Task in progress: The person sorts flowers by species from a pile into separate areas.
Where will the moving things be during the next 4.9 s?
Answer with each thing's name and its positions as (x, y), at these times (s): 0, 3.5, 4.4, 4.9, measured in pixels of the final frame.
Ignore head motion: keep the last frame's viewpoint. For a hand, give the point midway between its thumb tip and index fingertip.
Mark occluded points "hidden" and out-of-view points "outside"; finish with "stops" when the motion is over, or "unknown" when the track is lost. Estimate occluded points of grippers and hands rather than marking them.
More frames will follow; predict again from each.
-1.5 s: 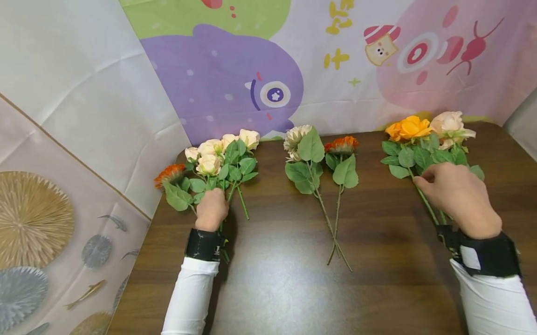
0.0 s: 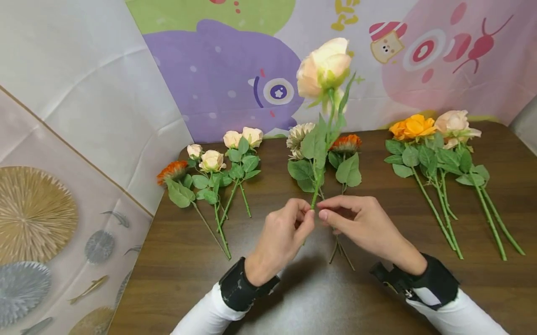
peach rose with green stem: (324, 130) (490, 176) stops
peach rose with broad leaves: (240, 170) (240, 170) (240, 169) (240, 150)
left hand: (304, 210) (234, 188) (227, 198) (234, 187)
right hand: (314, 209) (469, 174) (383, 186) (375, 188)

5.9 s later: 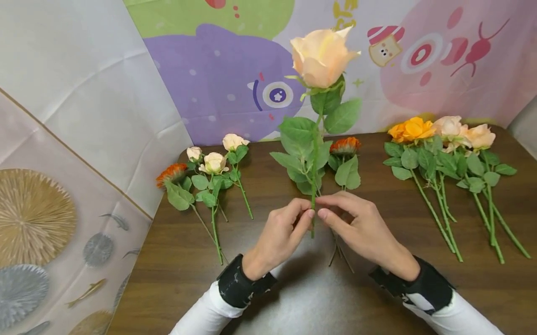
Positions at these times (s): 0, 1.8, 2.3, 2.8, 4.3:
peach rose with broad leaves: (318, 135) hidden hidden (471, 171) (470, 175)
left hand: (308, 211) (315, 214) (315, 215) (308, 208) (244, 208)

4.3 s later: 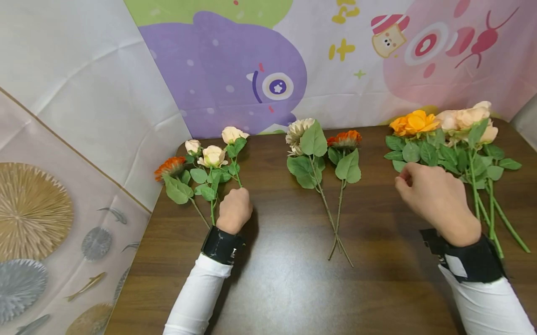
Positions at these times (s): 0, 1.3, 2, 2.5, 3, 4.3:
peach rose with short stem: (236, 168) (245, 162) (281, 133) (342, 129) (363, 134) (466, 149)
left hand: (244, 202) (243, 202) (265, 202) (309, 221) (325, 227) (327, 228)
right hand: (391, 181) (385, 184) (361, 189) (334, 190) (339, 187) (455, 186)

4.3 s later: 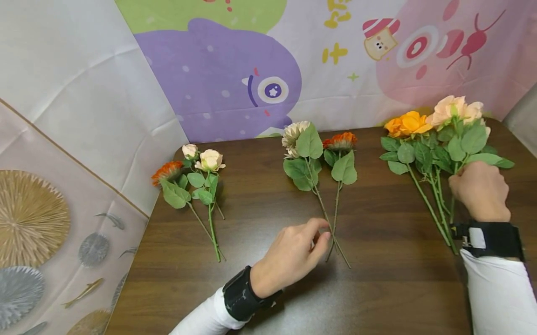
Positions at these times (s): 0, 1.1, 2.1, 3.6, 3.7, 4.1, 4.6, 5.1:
peach rose with short stem: (458, 149) (455, 156) (451, 161) stops
round cream-peach rose: (210, 198) (210, 198) (210, 183) (226, 174) (227, 172) (265, 157) (302, 167) (313, 162)
left hand: (323, 228) (320, 228) (227, 193) (224, 196) (226, 196) (264, 192) (301, 210) (305, 208)
right hand: (448, 185) (446, 191) (382, 177) (367, 186) (367, 186) (334, 205) (301, 228) (317, 211)

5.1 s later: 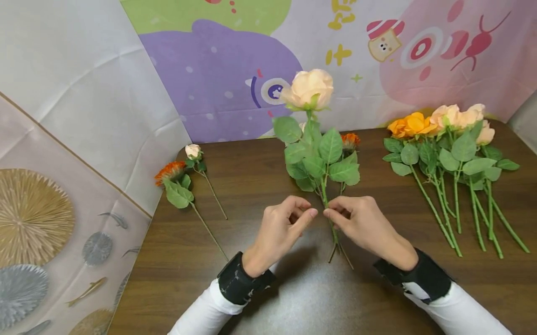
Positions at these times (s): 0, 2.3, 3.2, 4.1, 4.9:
round cream-peach rose: (317, 163) hidden (480, 159) stops
small pale rosebud with thin stem: (207, 180) (207, 180) (207, 177) (222, 160) (327, 150)
left hand: (308, 209) (275, 190) (218, 201) (226, 200) (305, 219)

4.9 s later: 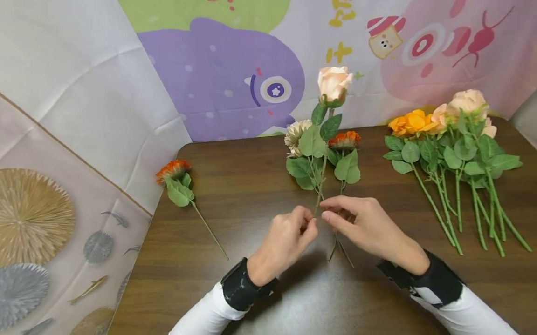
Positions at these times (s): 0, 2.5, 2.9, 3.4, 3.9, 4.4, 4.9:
small pale rosebud with thin stem: (326, 149) hidden hidden (506, 177) stops
orange daisy with leafy stem: (190, 199) (190, 199) (190, 199) (190, 199) (184, 193) (183, 194) (203, 181)
left hand: (305, 218) (309, 218) (309, 217) (270, 191) (197, 206) (198, 208) (211, 200)

